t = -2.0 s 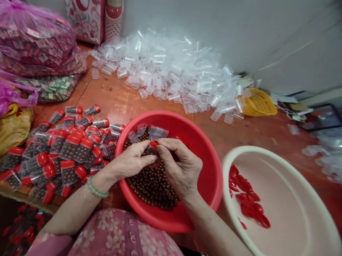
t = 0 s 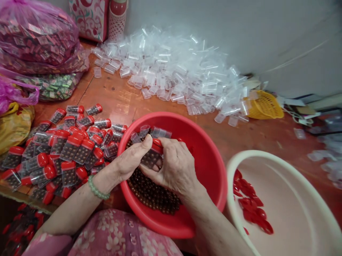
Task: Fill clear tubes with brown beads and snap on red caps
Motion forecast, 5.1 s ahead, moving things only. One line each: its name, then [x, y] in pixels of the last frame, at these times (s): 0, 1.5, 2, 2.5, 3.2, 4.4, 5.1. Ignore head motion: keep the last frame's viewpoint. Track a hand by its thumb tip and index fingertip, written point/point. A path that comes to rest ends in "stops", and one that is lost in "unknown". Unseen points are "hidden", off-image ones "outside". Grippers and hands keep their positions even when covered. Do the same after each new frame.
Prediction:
red cap: [157, 145] [156, 146] [155, 146] [161, 151] [155, 152] hidden hidden
left hand: [153, 136]/[167, 159] [156, 137]/[163, 157] [159, 156]/[163, 152] [160, 160]/[157, 162] [157, 160]/[153, 162] [151, 147]/[147, 162] [99, 140]/[91, 134]
right hand: [142, 160]/[153, 140] [138, 166]/[156, 136] [145, 169]/[154, 139] [162, 156]/[166, 149] [153, 168]/[155, 148] [136, 172]/[148, 151] [146, 160]/[143, 152]

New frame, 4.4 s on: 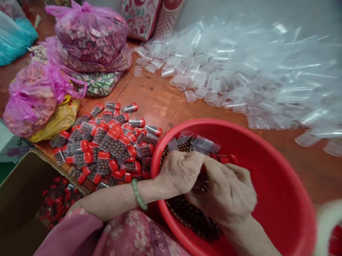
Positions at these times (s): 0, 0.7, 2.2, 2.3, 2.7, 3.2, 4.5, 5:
clear tube of brown beads: hidden hidden hidden hidden hidden [239, 192] [233, 156] [235, 159]
empty clear tube: hidden hidden [232, 180] [229, 170] stops
left hand: [198, 154]/[192, 169] [137, 135]/[129, 129] [180, 172]/[173, 176] [181, 177]/[175, 181] [184, 190]/[189, 195] [236, 207]/[251, 200] [247, 172]/[250, 166] [257, 181]/[260, 160]
right hand: [175, 177]/[205, 157] [187, 166]/[184, 158] [220, 196]/[210, 196] [212, 202]/[202, 199] [213, 206]/[205, 196] [211, 205]/[199, 190] [238, 171]/[226, 167] [222, 161]/[216, 156]

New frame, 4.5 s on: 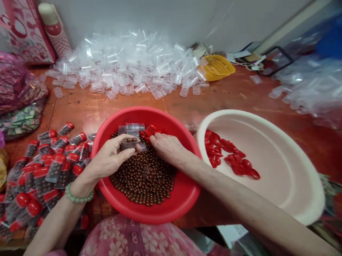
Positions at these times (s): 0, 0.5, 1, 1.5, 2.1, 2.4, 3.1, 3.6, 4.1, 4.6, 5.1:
clear tube of brown beads: [129, 144] [126, 148] [117, 144] [118, 145] [120, 150] [123, 151] [113, 149] [115, 151] [114, 151] [116, 151] [118, 158]
red cap: hidden hidden hidden [145, 132] [141, 140] [144, 137] [138, 142] [136, 144] [127, 149] [127, 154] [127, 164]
left hand: [137, 151]/[140, 145] [138, 157]/[138, 140] [129, 146]/[128, 141] [128, 147]/[128, 142] [132, 152]/[130, 147] [140, 155]/[132, 149] [131, 151]/[128, 143] [130, 155]/[131, 148] [129, 155]/[128, 154] [126, 156]/[130, 152] [114, 170]/[131, 155]
right hand: [156, 142]/[153, 143] [146, 141]/[144, 138] [143, 142]/[142, 139] [142, 140]/[142, 138] [139, 145]/[139, 138] [136, 149]/[140, 139] [129, 151]/[131, 144] [133, 148]/[131, 132] [137, 154]/[119, 145] [130, 158]/[125, 154] [132, 164]/[127, 161]

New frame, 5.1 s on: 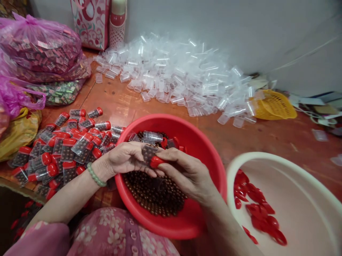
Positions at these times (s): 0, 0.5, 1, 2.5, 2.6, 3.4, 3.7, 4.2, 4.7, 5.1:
red cap: [157, 162] [154, 142] [157, 144] [170, 146] [163, 146] [159, 146] [159, 137] [151, 136] [151, 139] [150, 142]
left hand: [142, 162]/[163, 155] [144, 164]/[160, 159] [148, 159]/[158, 156] [151, 164]/[163, 157] [152, 165]/[161, 159] [152, 161]/[160, 157] [146, 157]/[160, 153] [145, 156]/[155, 152] [146, 156]/[153, 152] [147, 159]/[154, 155]
right hand: [162, 164]/[159, 160] [157, 142]/[155, 139] [160, 146]/[156, 143] [173, 150]/[165, 149] [169, 150]/[161, 147] [163, 146]/[157, 145] [162, 137]/[160, 132] [153, 136]/[154, 134] [153, 140]/[151, 136] [153, 144]/[151, 142]

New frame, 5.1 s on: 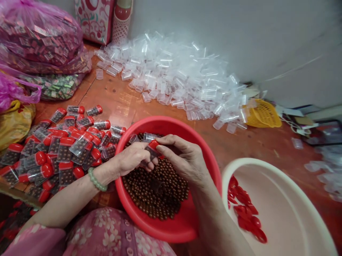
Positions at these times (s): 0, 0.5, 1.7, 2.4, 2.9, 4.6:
clear tube of brown beads: [151, 151] [149, 152] [151, 156] [150, 152] [148, 152] [145, 159]
red cap: [154, 145] [154, 144] [156, 151] [155, 147] [151, 148] [145, 149]
left hand: [150, 163]/[157, 159] [150, 160]/[155, 157] [154, 169]/[155, 165] [153, 165]/[155, 161] [160, 165]/[164, 162] [142, 141]/[148, 150]
right hand: [157, 148]/[154, 145] [145, 159]/[150, 142] [156, 154]/[152, 148] [155, 148]/[155, 141] [151, 150]/[150, 144] [142, 163]/[142, 140]

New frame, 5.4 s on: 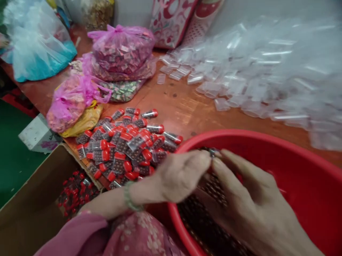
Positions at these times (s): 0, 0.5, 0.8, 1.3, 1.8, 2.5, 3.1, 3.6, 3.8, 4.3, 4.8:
clear tube of brown beads: [138, 133] [110, 118] [113, 115] [120, 110] stops
clear tube of brown beads: [218, 213] [218, 213] [218, 213] [218, 205] [222, 187] [223, 179] [214, 177] [208, 177] [217, 177] [220, 180] [213, 180]
red cap: hidden hidden hidden hidden [252, 167] [319, 191] [301, 201] [249, 194] [273, 198] [296, 200] [264, 191]
left hand: [198, 155]/[198, 167] [122, 127]/[122, 110] [195, 169]/[205, 160] [225, 216]/[241, 210] [246, 209]/[262, 193] [247, 191]/[265, 180] [249, 198]/[254, 192] [248, 200]/[243, 190] [259, 202]/[258, 191] [248, 203]/[258, 194] [239, 197]/[246, 194]
right hand: [198, 185]/[217, 158] [229, 195]/[224, 185] [230, 219]/[222, 191] [242, 219]/[239, 212] [258, 177]/[243, 174] [334, 190]/[313, 170] [326, 210]/[306, 193] [249, 201]/[238, 175] [268, 204]/[261, 177] [297, 206]/[297, 188] [271, 202]/[258, 180]

